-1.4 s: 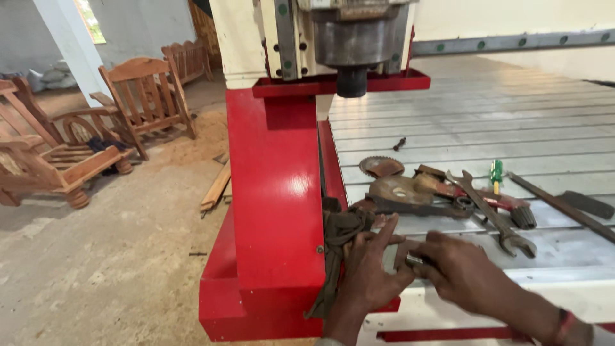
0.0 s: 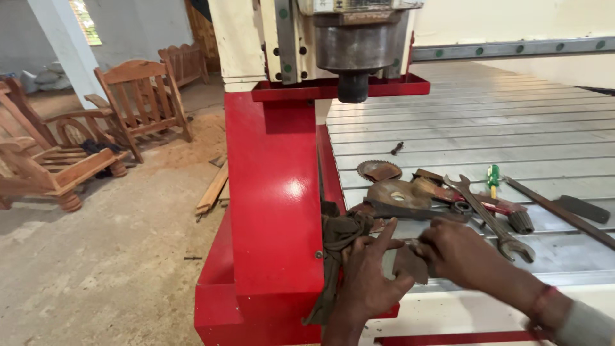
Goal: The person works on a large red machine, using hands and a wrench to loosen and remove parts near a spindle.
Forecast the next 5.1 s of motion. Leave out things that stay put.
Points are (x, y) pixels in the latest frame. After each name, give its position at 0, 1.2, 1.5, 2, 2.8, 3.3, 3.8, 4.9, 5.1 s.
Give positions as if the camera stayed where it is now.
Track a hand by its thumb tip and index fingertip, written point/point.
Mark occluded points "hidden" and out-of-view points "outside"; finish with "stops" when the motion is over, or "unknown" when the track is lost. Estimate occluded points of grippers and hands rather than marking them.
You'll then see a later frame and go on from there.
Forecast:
small steel collet: (412, 244) (411, 265) (410, 266) (413, 249) (411, 260) (408, 265) (415, 247) (409, 250) (411, 266)
right hand: (417, 248)/(422, 246) (411, 273)/(401, 258) (411, 272)/(402, 255) (420, 259)/(417, 249) (425, 277)/(405, 247) (414, 275)/(404, 255) (419, 244)/(415, 246) (410, 255)/(413, 247) (417, 276)/(406, 260)

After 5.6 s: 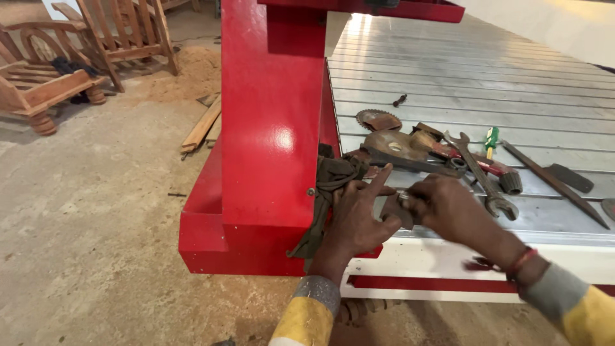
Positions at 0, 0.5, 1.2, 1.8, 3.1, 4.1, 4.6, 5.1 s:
small steel collet: (404, 199) (406, 202) (403, 198) (404, 190) (400, 213) (402, 195) (406, 206) (404, 196)
right hand: (406, 203)/(408, 197) (409, 202)/(412, 202) (405, 201)/(410, 198) (411, 191)/(412, 189) (405, 218)/(396, 203) (404, 199)/(409, 197) (410, 212)/(405, 201) (407, 202)/(406, 194)

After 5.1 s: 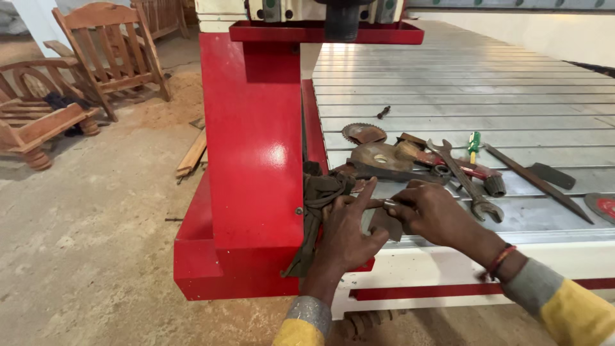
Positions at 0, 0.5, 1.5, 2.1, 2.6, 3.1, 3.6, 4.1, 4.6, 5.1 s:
small steel collet: (390, 206) (432, 172) (490, 183) (486, 182) (480, 192) (402, 221) (401, 194) (433, 195) stops
small steel collet: hidden (448, 222) (448, 222) (448, 222) (448, 222) (448, 222) (448, 222) (448, 222) (422, 225) (394, 227)
right hand: (393, 211)/(392, 203) (437, 176)/(434, 175) (497, 184)/(477, 182) (495, 181)/(475, 179) (486, 186)/(466, 189) (399, 230)/(397, 216) (398, 200)/(402, 188) (438, 197)/(435, 184) (433, 215)/(424, 197) (396, 237)/(384, 220)

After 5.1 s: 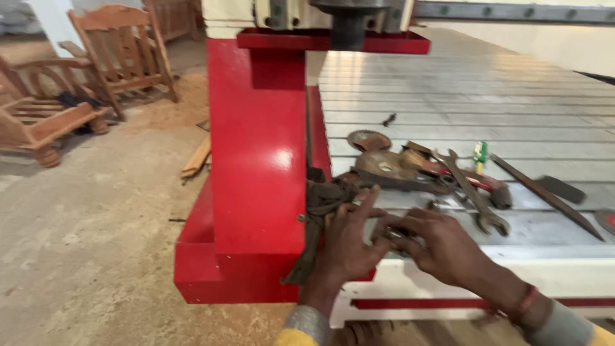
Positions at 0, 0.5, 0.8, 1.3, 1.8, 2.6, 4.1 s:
small steel collet: (395, 235) (394, 225) (396, 227) (392, 215) (391, 233) (392, 220) (392, 215)
right hand: (396, 244)/(385, 227) (394, 231)/(396, 222) (395, 234)/(399, 223) (396, 223)/(399, 214) (397, 238)/(390, 223) (390, 224)/(386, 207) (398, 224)/(396, 216)

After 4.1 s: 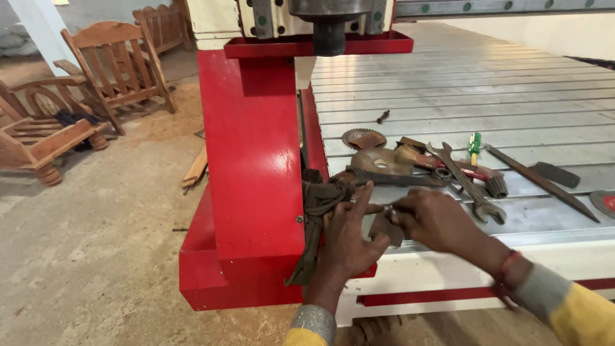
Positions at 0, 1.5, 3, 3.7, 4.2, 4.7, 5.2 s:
small steel collet: (390, 211) (393, 211) (389, 216) (393, 215) (394, 215) (389, 230) (391, 226)
right hand: (396, 220)/(394, 212) (398, 216)/(397, 210) (392, 223)/(384, 204) (395, 220)/(390, 208) (399, 221)/(394, 208) (392, 238)/(381, 221) (396, 232)/(385, 216)

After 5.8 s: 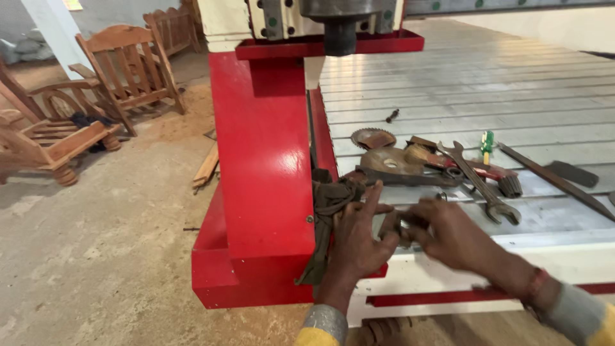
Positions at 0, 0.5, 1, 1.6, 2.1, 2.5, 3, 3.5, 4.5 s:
small steel collet: (405, 227) (404, 212) (406, 214) (401, 210) (396, 225) (400, 223) (400, 211) (402, 218) (402, 216)
right hand: (408, 233)/(401, 219) (409, 215)/(406, 207) (411, 219)/(407, 213) (407, 216)/(404, 209) (400, 227)/(386, 214) (404, 229)/(392, 208) (403, 218)/(400, 202) (407, 224)/(401, 209) (403, 219)/(400, 207)

